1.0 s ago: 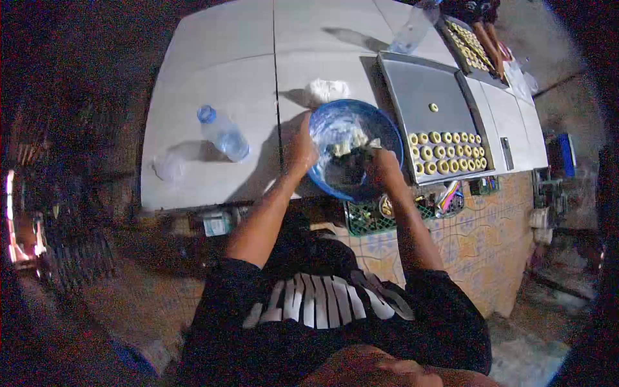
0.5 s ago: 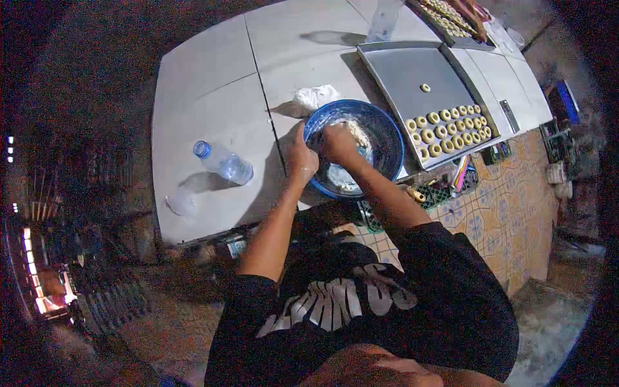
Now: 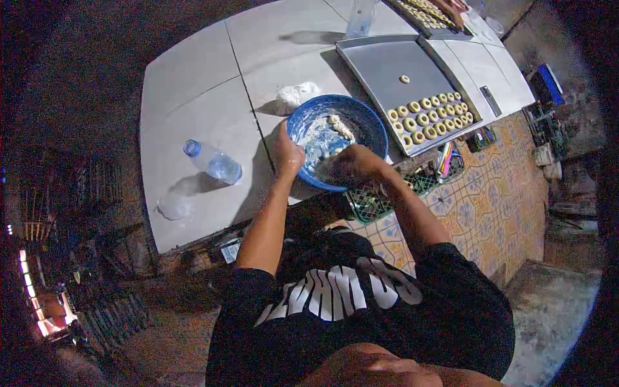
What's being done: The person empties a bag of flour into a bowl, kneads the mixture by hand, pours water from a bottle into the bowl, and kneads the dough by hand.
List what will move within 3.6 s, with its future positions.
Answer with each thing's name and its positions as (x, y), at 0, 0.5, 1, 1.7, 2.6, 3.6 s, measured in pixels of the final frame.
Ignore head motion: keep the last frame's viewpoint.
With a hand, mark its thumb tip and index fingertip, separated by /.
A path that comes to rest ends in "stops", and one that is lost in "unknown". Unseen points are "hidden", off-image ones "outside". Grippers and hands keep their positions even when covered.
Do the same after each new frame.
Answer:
white flour dough: (334, 137) (335, 131) (328, 134) (331, 136) (327, 129) (322, 143)
left hand: (296, 143)/(289, 118) (293, 144)/(283, 118) (297, 138)/(284, 121) (302, 135)/(287, 116) (297, 143)/(285, 120) (293, 128)/(278, 111)
right hand: (342, 169)/(342, 165) (326, 148)/(325, 140) (337, 163)/(337, 156) (320, 156)/(318, 154) (320, 138)/(328, 124) (336, 174)/(326, 158)

